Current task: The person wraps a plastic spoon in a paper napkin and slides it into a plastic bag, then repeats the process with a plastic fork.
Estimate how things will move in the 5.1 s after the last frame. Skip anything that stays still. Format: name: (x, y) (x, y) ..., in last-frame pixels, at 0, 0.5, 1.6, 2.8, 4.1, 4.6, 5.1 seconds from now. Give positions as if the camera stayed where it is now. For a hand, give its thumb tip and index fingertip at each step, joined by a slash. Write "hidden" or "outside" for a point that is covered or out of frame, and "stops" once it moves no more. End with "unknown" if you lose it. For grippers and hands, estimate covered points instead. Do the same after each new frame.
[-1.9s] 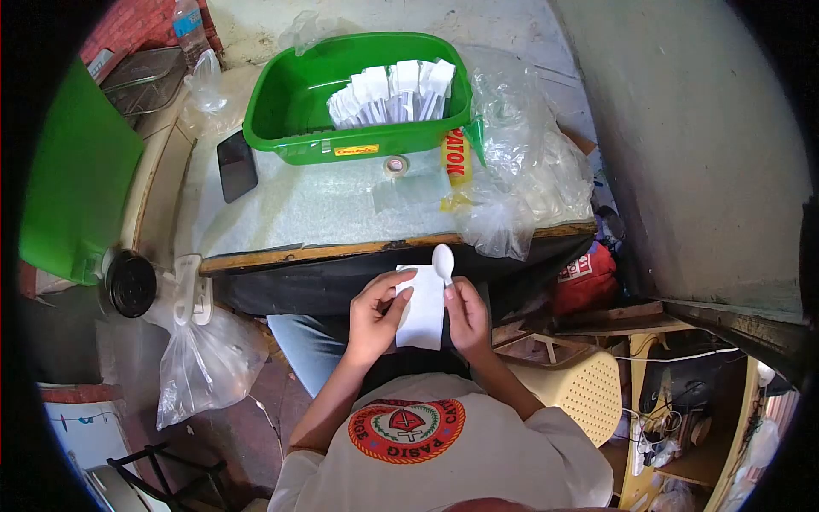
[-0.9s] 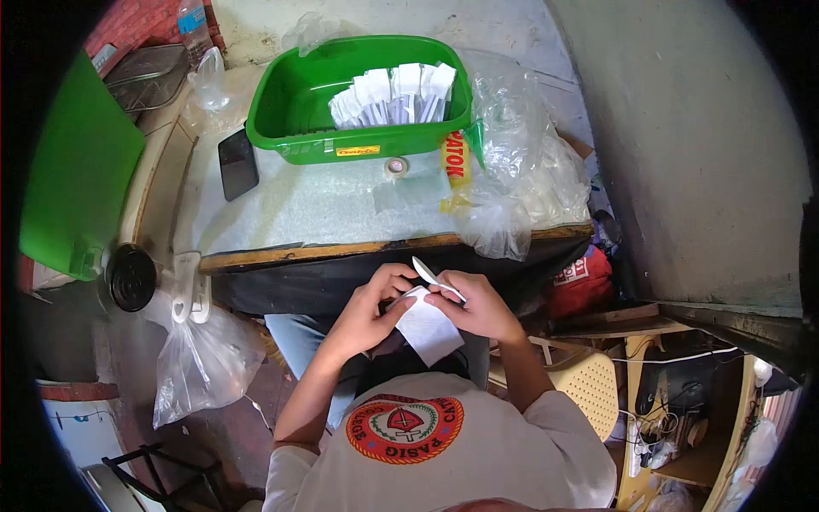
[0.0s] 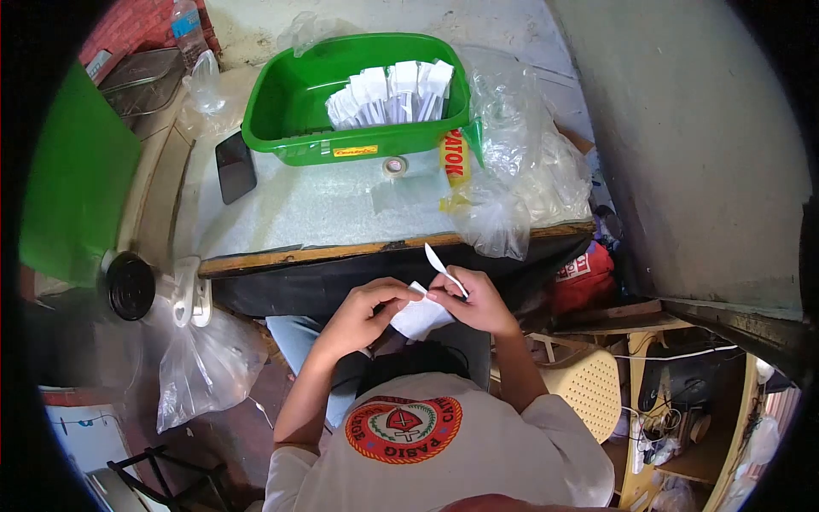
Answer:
white plastic spoon: (447, 274) (463, 270) (427, 298) (424, 306) (424, 301) (433, 304) (431, 297)
white paper napkin: (420, 315) (422, 311) (431, 274) (435, 291) (429, 273) (432, 277) (429, 260)
left hand: (403, 306)/(419, 295) (394, 293)/(407, 282) (394, 287)/(391, 260) (393, 292)/(419, 279) (399, 304)/(399, 292) (413, 275)/(406, 269) (411, 259)/(401, 258)
right hand: (432, 295)/(437, 290) (451, 297)/(456, 290) (433, 298)/(417, 277) (434, 312)/(420, 295) (436, 305)/(426, 275) (431, 300)/(424, 284) (435, 296)/(428, 268)

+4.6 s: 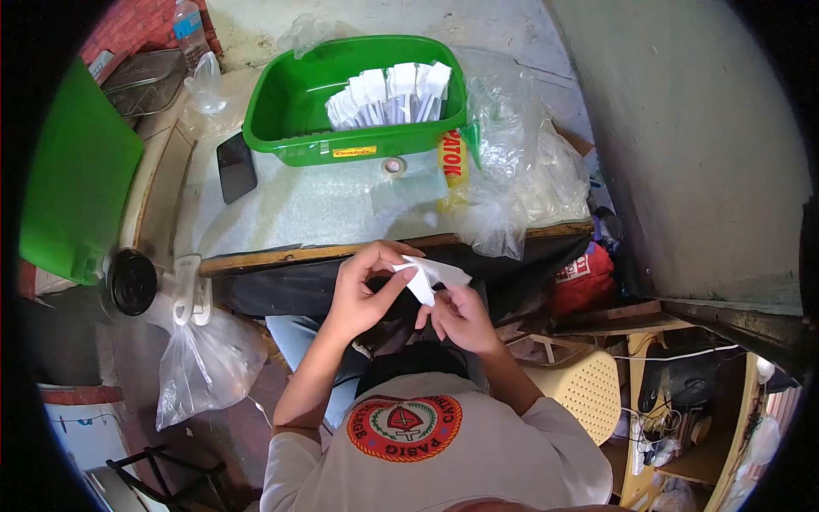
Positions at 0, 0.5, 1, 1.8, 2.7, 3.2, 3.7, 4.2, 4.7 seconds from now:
white plastic spoon: (430, 302) (428, 295) (430, 303) (429, 296) (440, 303) (437, 311) (435, 313) (434, 313) (395, 324)
white paper napkin: (429, 275) (426, 259) (427, 257) (427, 257) (439, 264) (436, 276) (430, 277) (428, 275) (379, 289)
left hand: (410, 273)/(403, 266) (408, 257)/(398, 257) (409, 255)/(393, 248) (407, 252)/(385, 241) (395, 265)/(397, 239) (413, 271)/(431, 263) (406, 264)/(423, 255) (412, 270)/(425, 269) (365, 287)/(374, 283)
right hand: (429, 299)/(421, 283) (432, 295)/(425, 267) (430, 299)/(426, 261) (432, 302)/(427, 280) (438, 286)/(427, 278) (434, 298)/(426, 293) (432, 298)/(423, 287) (431, 299)/(423, 291) (585, 175)/(580, 176)

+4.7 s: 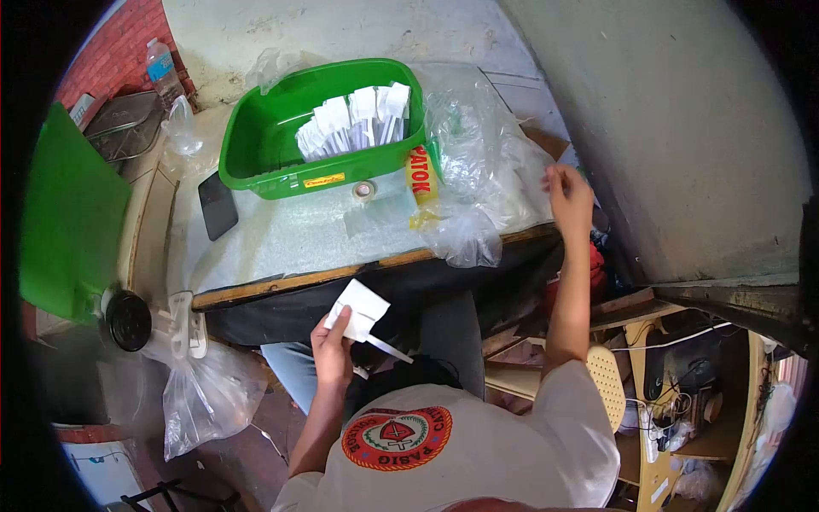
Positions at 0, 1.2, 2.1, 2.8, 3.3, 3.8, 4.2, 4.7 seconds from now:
white plastic spoon: (377, 342) (364, 355) (395, 307) (394, 302) (394, 299) (388, 300) stops
white paper napkin: (358, 310) (344, 325) (375, 273) (367, 267) (373, 269) (370, 267) (371, 268) (369, 277)
left hand: (345, 310)/(353, 305) (332, 326)/(339, 322) (357, 287)/(365, 275) (347, 274)/(360, 264) (346, 277)/(365, 263) (367, 280)/(370, 269) (365, 278)/(367, 265) (370, 281)/(383, 257)
right hand: (551, 174)/(547, 175) (540, 157)/(544, 154) (416, 312)/(414, 303) (414, 307)/(414, 299) (413, 307)/(414, 301) (410, 311)/(402, 292) (402, 311)/(397, 290) (400, 314)/(393, 299)

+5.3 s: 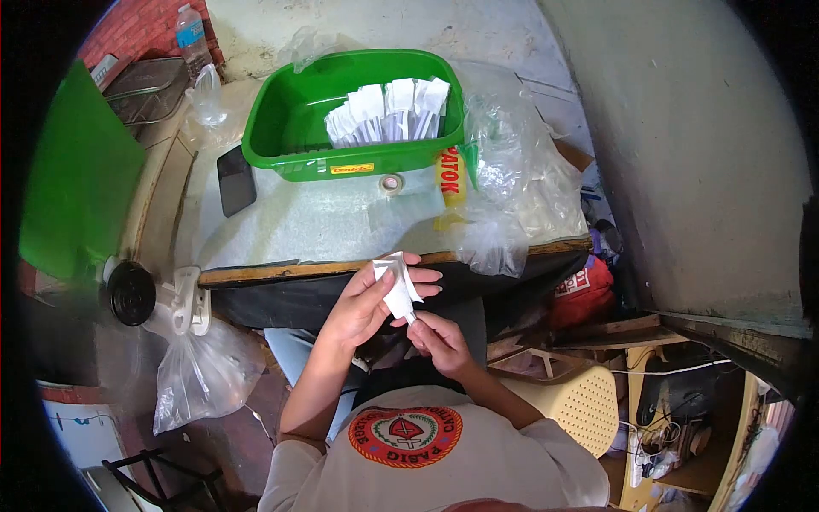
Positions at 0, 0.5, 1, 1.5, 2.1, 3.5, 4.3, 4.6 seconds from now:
white plastic spoon: (409, 316) (405, 330) (406, 310) (400, 326) hidden hidden (386, 325) hidden
white paper napkin: (398, 284) (387, 293) (388, 277) (396, 285) (411, 299) (409, 315) stops
left hand: (390, 270)/(415, 256) (404, 307)/(416, 297) (419, 270)/(425, 257) (421, 284)/(438, 275) (410, 302)/(424, 271) (420, 324)/(444, 320) (416, 335)/(411, 275) (413, 320)/(418, 295)
right hand: (415, 325)/(396, 323) (419, 338)/(405, 359) (411, 330)/(398, 324) (419, 328)/(416, 310) (422, 313)/(430, 302) (435, 326)/(411, 307) (439, 321)/(422, 299) (440, 322)/(420, 302)

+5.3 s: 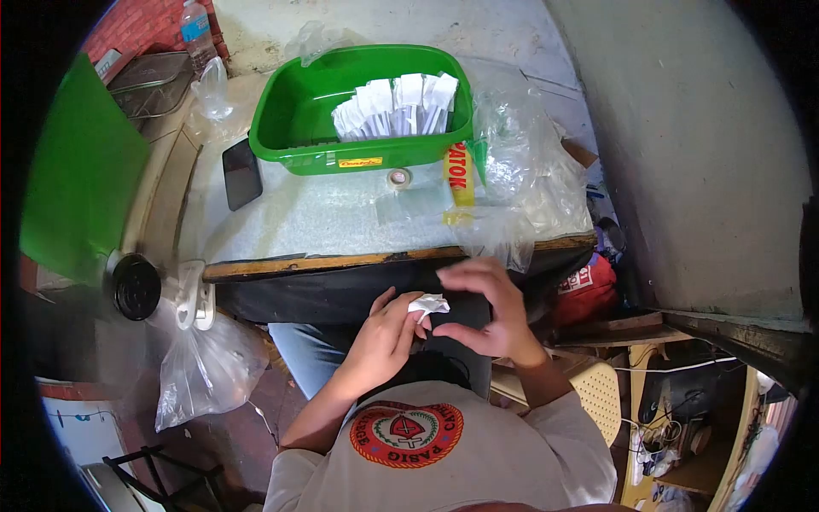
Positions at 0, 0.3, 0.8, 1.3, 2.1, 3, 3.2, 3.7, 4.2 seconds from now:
white plastic spoon: hidden hidden (449, 312) (454, 326) (451, 283) (451, 225) (450, 244) (446, 306) (424, 354)
white paper napkin: (429, 305) (438, 307) (476, 292) (471, 309) (471, 266) (478, 200) (474, 220) (465, 294) (427, 341)
white plastic fork: hidden hidden (452, 314) (455, 329) (454, 287) (453, 230) (452, 248) (448, 312) hidden
small clear plastic bag: (413, 206) (413, 206) (413, 206) (433, 194) (445, 196) (422, 229) (402, 264) (428, 289) (408, 322)
left hand: (415, 314)/(426, 298) (426, 318)/(435, 307) (436, 316)/(442, 300) (420, 206)/(422, 197) (441, 178)/(456, 160) (383, 275)/(402, 255) (370, 308)/(384, 291) (383, 321)/(384, 296) (412, 290)/(419, 289)
right hand: (436, 319)/(439, 287) (432, 321)/(423, 295) (477, 288)/(467, 284) (468, 306)/(463, 301) (470, 263)/(465, 253) (482, 192)/(470, 170) (479, 212)/(467, 192) (461, 293)/(453, 278) (432, 342)/(415, 334)

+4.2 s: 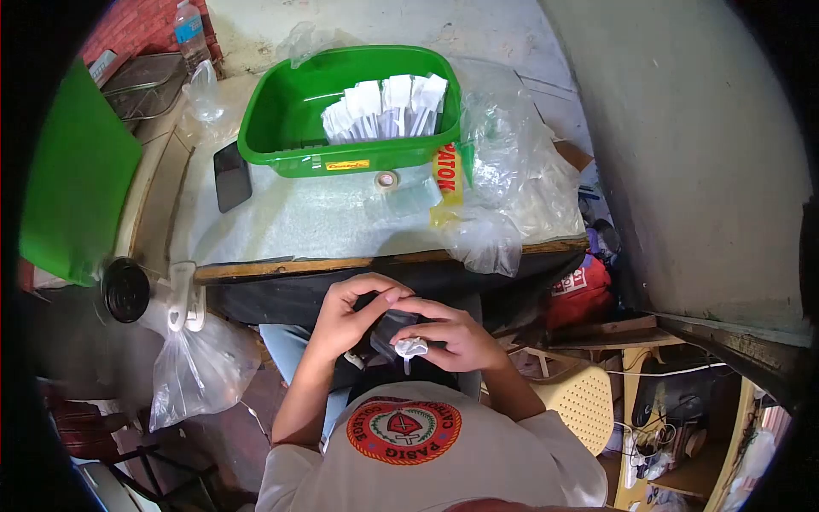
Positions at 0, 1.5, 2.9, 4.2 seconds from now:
white plastic spoon: (407, 360) (448, 310) (392, 346) (435, 261)
white paper napkin: (409, 347) (475, 287) (394, 323) (458, 227)
white plastic fork: hidden (452, 314) (392, 349) (436, 265)
small clear plastic bag: (390, 328) (412, 295) (381, 313) (395, 330)
left hand: (395, 295)/(402, 295) (372, 324)/(379, 322) (384, 301)/(393, 292) (401, 322)/(408, 304)
right hand: (415, 347)/(397, 339) (476, 282)/(465, 271) (393, 326)/(387, 316) (461, 218)/(443, 216)

